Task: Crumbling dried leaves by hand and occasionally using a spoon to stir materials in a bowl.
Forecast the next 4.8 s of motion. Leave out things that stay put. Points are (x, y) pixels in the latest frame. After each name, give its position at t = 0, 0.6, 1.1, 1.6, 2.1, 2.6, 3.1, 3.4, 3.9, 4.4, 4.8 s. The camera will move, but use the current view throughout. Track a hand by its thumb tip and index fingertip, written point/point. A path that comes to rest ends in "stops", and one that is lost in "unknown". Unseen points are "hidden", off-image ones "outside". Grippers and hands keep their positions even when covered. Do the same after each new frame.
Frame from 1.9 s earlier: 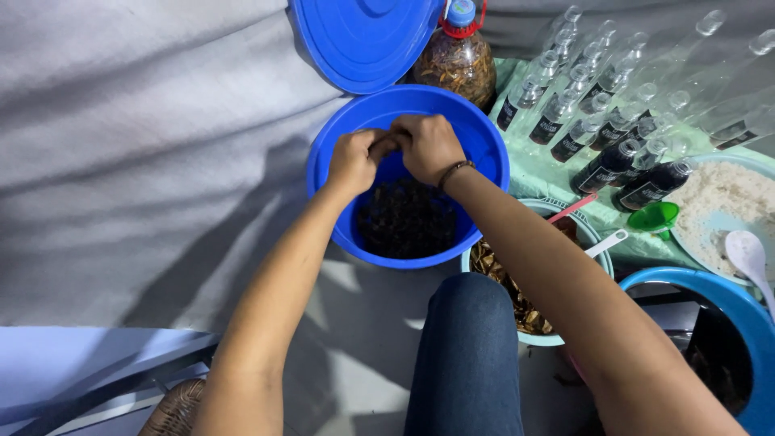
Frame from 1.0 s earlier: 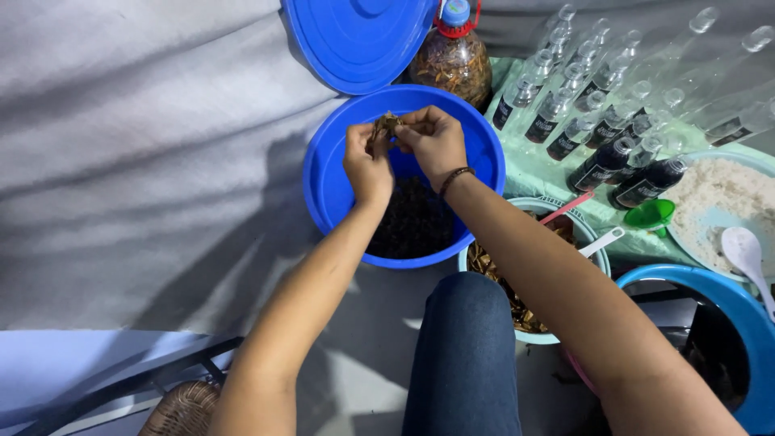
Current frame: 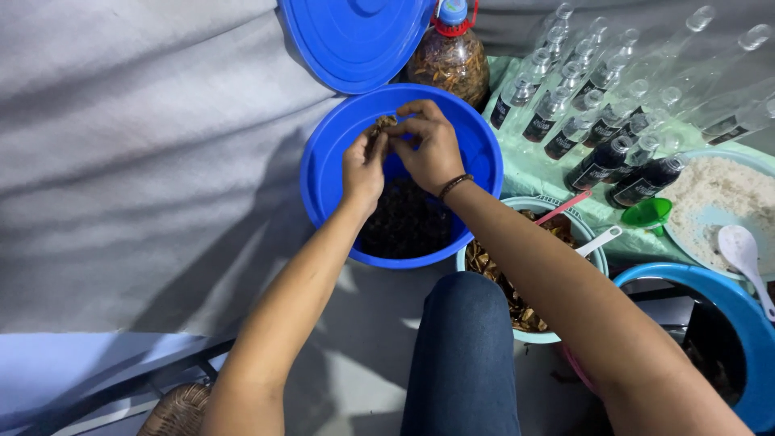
small bunch of dried brown leaves: (381, 128) (388, 149) (399, 127) (420, 127) (414, 134) (421, 132) (420, 125) (412, 139) (376, 172) (490, 247) (535, 280)
left hand: (386, 132)/(388, 121) (392, 143)/(398, 159) (397, 131)/(401, 137) (414, 127)/(419, 97) (414, 135)/(422, 139) (419, 129)/(417, 145) (412, 122)/(421, 119) (405, 136)/(403, 121) (386, 170)/(381, 158) (503, 257)/(515, 234) (546, 296)/(545, 277)
right hand: (397, 141)/(390, 130) (402, 142)/(397, 134) (400, 135)/(420, 156) (422, 129)/(429, 161) (413, 123)/(426, 152) (419, 135)/(426, 135) (416, 131)/(433, 158) (441, 148)/(445, 147) (537, 241)/(543, 239) (750, 371)/(752, 371) outside

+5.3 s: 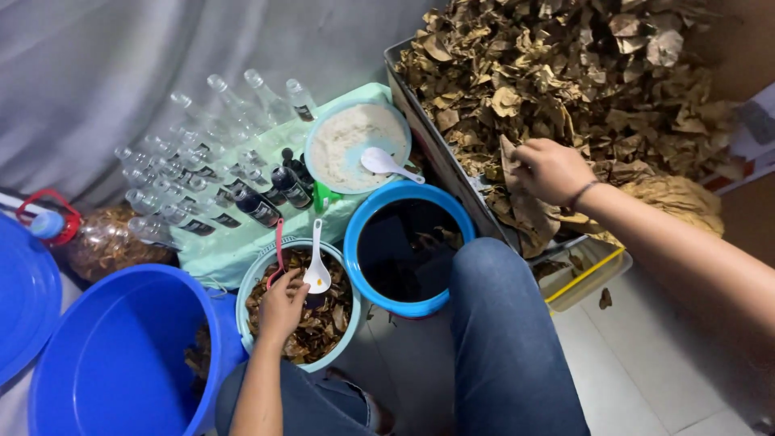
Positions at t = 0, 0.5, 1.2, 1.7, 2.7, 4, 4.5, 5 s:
small bunch of dried brown leaves: (294, 286) (297, 293) (304, 285) (322, 279) (361, 268) (371, 272) (414, 264) (489, 190)
yellowish dried leaf piece: hidden hidden (516, 138) (456, 223) (371, 261) (379, 265) (419, 261) hidden
dark brown dried leaf piece: hidden hidden hidden hidden hidden (637, 158) (582, 170) (490, 187)
left hand: (307, 286)/(299, 273) (310, 290)/(304, 278) (318, 285)/(314, 268) (409, 275)/(406, 248) (376, 275)/(361, 253) (384, 280)/(367, 260) (425, 279)/(410, 248) (487, 209)/(475, 179)
right hand: (517, 172)/(521, 160) (487, 167)/(490, 164) (511, 144)/(523, 132) (465, 218)/(474, 205) (605, 158)/(592, 160) (649, 170)/(643, 144) (583, 183)/(575, 169) (497, 201)/(501, 187)

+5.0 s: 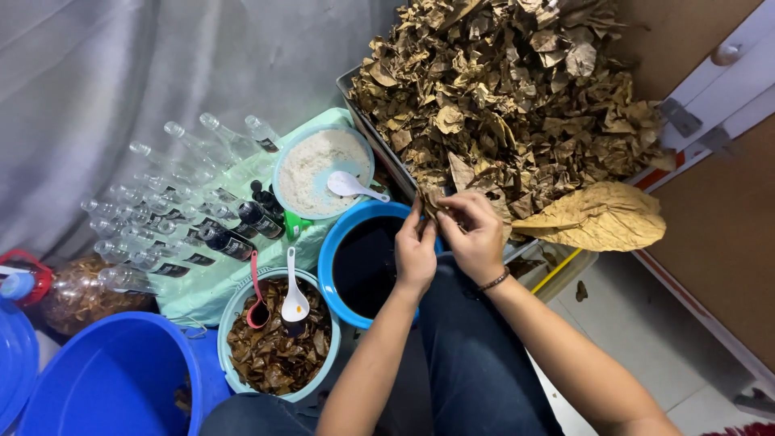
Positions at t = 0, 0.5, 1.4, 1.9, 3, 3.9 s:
small bunch of dried brown leaves: (431, 203) (426, 202) (408, 205) (422, 202) (361, 215) (141, 327)
left hand: (434, 222)/(420, 194) (429, 204)/(422, 190) (410, 207)/(403, 195) (427, 201)/(418, 186) (368, 221)/(379, 221) (144, 339)/(136, 313)
right hand: (437, 213)/(438, 200) (466, 199)/(457, 190) (566, 162)/(562, 153) (520, 166)/(518, 158) (369, 225)/(363, 213) (147, 333)/(113, 320)

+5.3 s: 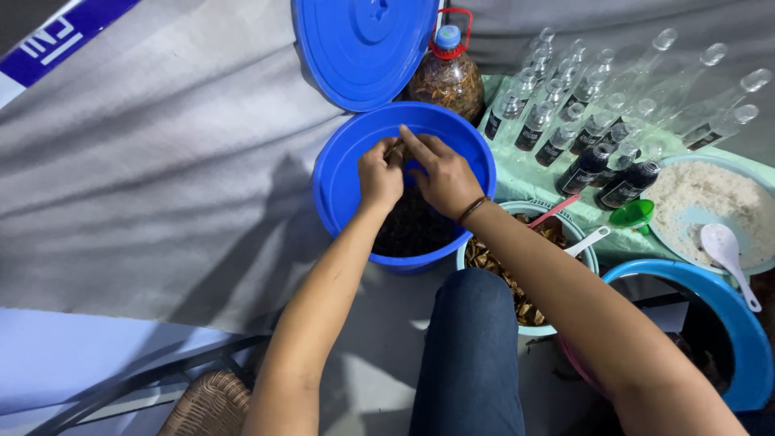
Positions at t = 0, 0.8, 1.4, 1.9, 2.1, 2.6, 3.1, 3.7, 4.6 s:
small bunch of dried brown leaves: (397, 153) (425, 157) (419, 158) (418, 164) (414, 159) (391, 159) (397, 160) (408, 156) (402, 159)
left hand: (396, 151)/(407, 146) (415, 162)/(423, 145) (411, 166)/(418, 144) (403, 174)/(415, 150) (398, 168)/(411, 150) (394, 156)/(399, 160) (390, 154)/(399, 164) (404, 162)/(410, 142) (401, 159)/(408, 163)
right hand: (412, 171)/(401, 128) (423, 163)/(420, 166) (418, 160)/(424, 155) (419, 161)/(426, 162) (417, 157)/(421, 157) (409, 162)/(392, 146) (398, 155)/(397, 154) (406, 149)/(414, 154) (409, 159)/(410, 148)

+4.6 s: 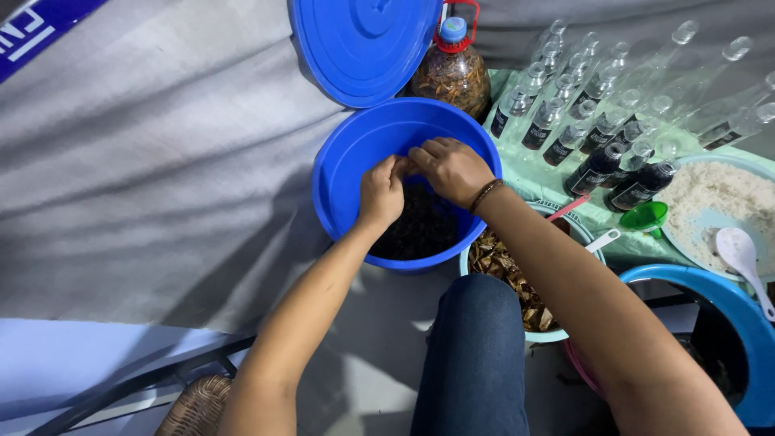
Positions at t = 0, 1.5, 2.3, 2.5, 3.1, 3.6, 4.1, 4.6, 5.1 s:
small bunch of dried brown leaves: (403, 163) (411, 155) (403, 154) (408, 158) (413, 148) (403, 139) (403, 143) (409, 144) (417, 141)
left hand: (403, 163)/(409, 167) (418, 168)/(412, 148) (411, 154)/(411, 160) (410, 157)/(413, 165) (404, 139)/(413, 140) (398, 139)/(403, 136) (393, 140)/(405, 148) (408, 148)/(402, 155) (412, 154)/(415, 125)
right hand: (410, 163)/(412, 152) (416, 145)/(422, 145) (421, 157)/(403, 132) (420, 155)/(416, 147) (413, 138)/(419, 161) (412, 141)/(417, 109) (408, 139)/(411, 129) (413, 141)/(413, 160) (418, 144)/(419, 132)

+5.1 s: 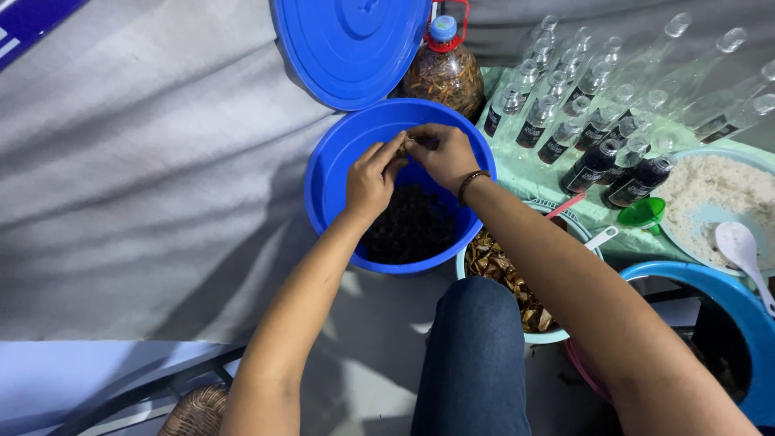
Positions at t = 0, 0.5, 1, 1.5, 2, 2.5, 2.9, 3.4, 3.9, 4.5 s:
small bunch of dried brown leaves: (408, 144) (398, 154) (394, 157) (398, 159) (388, 153) (400, 155) (401, 161) (406, 152) stops
left hand: (403, 158)/(405, 128) (396, 158)/(402, 150) (396, 155)/(400, 164) (395, 163)/(399, 166) (393, 149)/(406, 157) (400, 160)/(406, 161) (392, 164)/(401, 161) (395, 161)/(406, 145) (396, 159)/(403, 161) (395, 159)/(403, 130)
right hand: (409, 146)/(410, 135) (399, 150)/(410, 149) (394, 144)/(407, 157) (402, 146)/(407, 162) (399, 155)/(392, 139) (404, 150)/(405, 152) (409, 155)/(409, 165) (409, 152)/(415, 141) (409, 158)/(419, 158) (409, 158)/(413, 176)

